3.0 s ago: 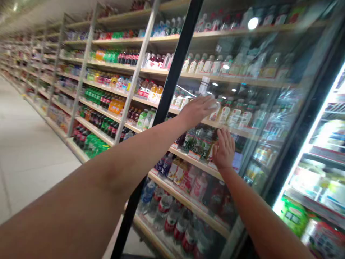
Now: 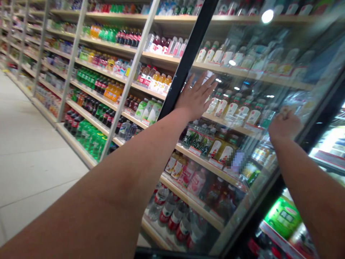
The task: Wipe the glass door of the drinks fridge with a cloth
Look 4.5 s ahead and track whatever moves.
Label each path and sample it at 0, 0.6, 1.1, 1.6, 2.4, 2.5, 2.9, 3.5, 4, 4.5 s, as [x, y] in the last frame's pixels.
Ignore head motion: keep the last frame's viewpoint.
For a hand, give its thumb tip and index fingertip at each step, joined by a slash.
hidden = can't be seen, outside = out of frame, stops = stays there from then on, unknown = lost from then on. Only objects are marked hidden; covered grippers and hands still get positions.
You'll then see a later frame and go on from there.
small white cloth: [286, 112] [185, 148] [234, 136] [279, 124] [214, 119] [233, 103] [283, 112] [212, 180] [209, 148] [235, 110]
right hand: [283, 112]/[282, 112] [195, 155]/[185, 145] unknown

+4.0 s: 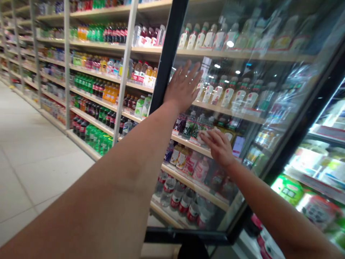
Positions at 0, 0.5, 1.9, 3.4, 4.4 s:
small white cloth: [204, 136] [226, 95] [177, 161] [229, 115] [235, 117]
left hand: [199, 90]/[203, 72] [202, 91]/[205, 70] [199, 93]/[205, 72] [197, 104]/[208, 70] [197, 92]/[202, 74]
right hand: [210, 143]/[201, 136] [228, 109]/[225, 95] [186, 169]/[176, 165] [229, 128]/[227, 116] [236, 128]/[235, 115]

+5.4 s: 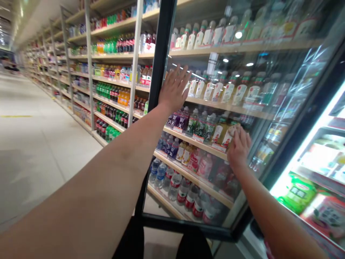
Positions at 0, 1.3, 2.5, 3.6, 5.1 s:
small white cloth: [234, 130] [171, 150] [194, 117] [186, 143] [194, 125]
left hand: [187, 90]/[192, 72] [187, 93]/[192, 74] [185, 96]/[191, 78] [185, 95]/[191, 78] [188, 130]/[197, 127]
right hand: [234, 142]/[234, 130] [176, 158]/[166, 154] [199, 128]/[191, 117] [193, 150]/[185, 141] [210, 136]/[213, 123]

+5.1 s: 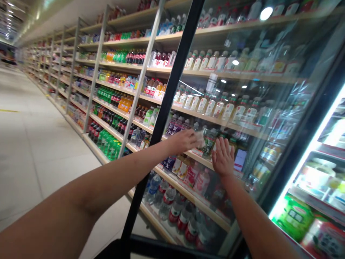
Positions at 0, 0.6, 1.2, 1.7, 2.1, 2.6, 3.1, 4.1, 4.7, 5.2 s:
small white cloth: [200, 140] [192, 166] [204, 117] [201, 140] [207, 101] [213, 134] [210, 155] [205, 166] [209, 123] [197, 155]
left hand: [194, 143]/[203, 142] [186, 171]/[195, 170] [200, 123]/[209, 117] [193, 146]/[205, 144] [202, 110]/[211, 103] [204, 140]/[215, 138] [203, 160]/[213, 160] [199, 170]/[206, 170] [201, 130]/[211, 126] [190, 160]/[199, 161]
right hand: [213, 151]/[217, 139] [215, 152]/[218, 141] [219, 147]/[219, 135] [235, 113]/[250, 100] [241, 110]/[250, 99] [242, 119]/[247, 107] [241, 120]/[247, 108] [236, 125]/[244, 113] [237, 127]/[244, 116] [236, 128]/[243, 116]

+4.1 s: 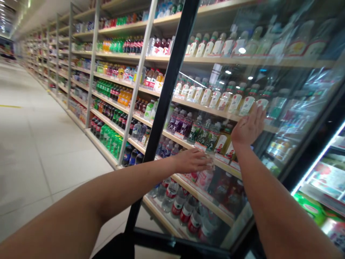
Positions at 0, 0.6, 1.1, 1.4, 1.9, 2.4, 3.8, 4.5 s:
small white cloth: [209, 163] [214, 116] [200, 152] [206, 95] [191, 158] [199, 122] [207, 148] [221, 136]
left hand: [203, 168]/[211, 167] [206, 124]/[217, 119] [193, 156]/[203, 158] [197, 109]/[209, 99] [187, 163]/[193, 163] [194, 131]/[201, 127] [201, 154]/[207, 154] [211, 140]/[223, 137]

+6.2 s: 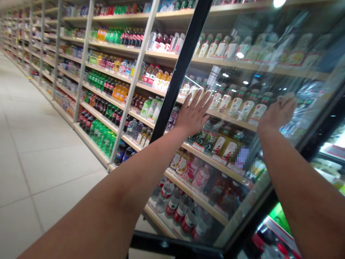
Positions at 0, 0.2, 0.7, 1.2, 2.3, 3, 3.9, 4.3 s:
small white cloth: [287, 99] [245, 88] [222, 110] [196, 156] [209, 170] [266, 128] [286, 120] [242, 177]
right hand: [280, 102]/[291, 94] [235, 97]/[243, 84] [226, 122]/[219, 108] [203, 165]/[192, 160] [217, 177]/[205, 171] [263, 139]/[264, 125] [284, 130]/[285, 117] [242, 187]/[242, 174]

